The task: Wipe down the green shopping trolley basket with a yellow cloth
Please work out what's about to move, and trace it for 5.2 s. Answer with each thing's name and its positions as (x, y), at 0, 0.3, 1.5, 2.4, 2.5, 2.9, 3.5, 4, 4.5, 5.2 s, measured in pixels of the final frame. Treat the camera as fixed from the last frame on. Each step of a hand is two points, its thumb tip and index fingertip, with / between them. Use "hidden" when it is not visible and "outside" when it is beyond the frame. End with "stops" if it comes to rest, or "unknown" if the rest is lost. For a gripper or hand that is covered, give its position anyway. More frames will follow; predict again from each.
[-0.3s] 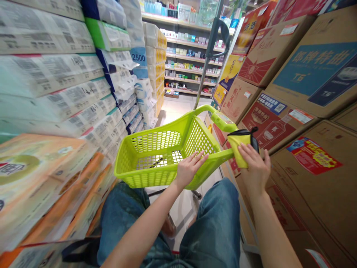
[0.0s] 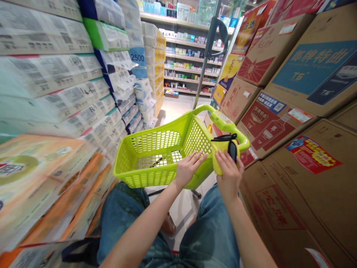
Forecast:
yellow cloth with black trim: (224, 152) (235, 147) (216, 153) (248, 144) (243, 149) (229, 151) (218, 154) (222, 152) (242, 143) (239, 146)
right hand: (222, 167)/(214, 153) (235, 159)/(227, 148) (220, 167)/(210, 156) (245, 157)/(240, 145) (237, 163)/(232, 148) (231, 165)/(223, 155) (222, 170)/(211, 159) (222, 167)/(214, 151) (240, 157)/(235, 142) (233, 157)/(227, 144)

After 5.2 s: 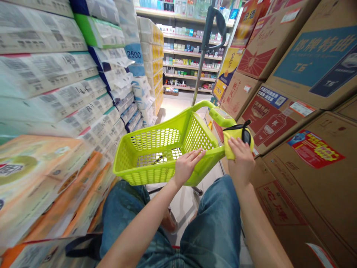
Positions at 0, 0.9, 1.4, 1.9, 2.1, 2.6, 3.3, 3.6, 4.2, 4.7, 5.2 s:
yellow cloth with black trim: (238, 141) (215, 149) (225, 147) (241, 139) (219, 149) (234, 145) (225, 148) (233, 143) (222, 146) (215, 150) (235, 144)
left hand: (197, 161)/(205, 151) (197, 160)/(204, 151) (197, 160)/(204, 151) (197, 161)/(205, 152) (197, 161)/(205, 151) (200, 163)/(205, 152) stops
right hand: (232, 153)/(226, 140) (217, 163)/(207, 153) (224, 159)/(215, 146) (237, 151)/(231, 140) (219, 161)/(209, 149) (229, 156)/(223, 144) (220, 159)/(214, 148) (232, 153)/(226, 144) (225, 156)/(218, 148) (216, 162)/(207, 152) (229, 154)/(223, 144)

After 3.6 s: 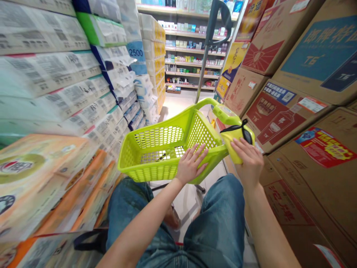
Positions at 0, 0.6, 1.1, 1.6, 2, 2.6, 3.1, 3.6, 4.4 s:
yellow cloth with black trim: (237, 141) (225, 144) (219, 148) (239, 142) (243, 139) (240, 139) (217, 147) (217, 149) (233, 144)
right hand: (236, 152)/(229, 142) (228, 155)/(221, 146) (219, 160)/(210, 150) (232, 153)/(226, 142) (240, 149)/(234, 140) (239, 150)/(232, 140) (221, 158)/(212, 149) (219, 162)/(209, 150) (234, 154)/(227, 144)

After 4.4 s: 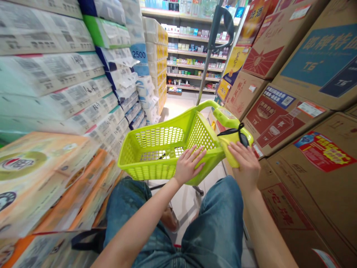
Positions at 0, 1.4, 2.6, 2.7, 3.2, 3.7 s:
yellow cloth with black trim: (233, 146) (242, 142) (235, 144) (215, 150) (245, 140) (248, 138)
right hand: (234, 156)/(227, 146) (236, 153)/(232, 141) (228, 156)/(222, 144) (216, 160)/(208, 149) (237, 151)/(233, 140) (246, 148)/(240, 139)

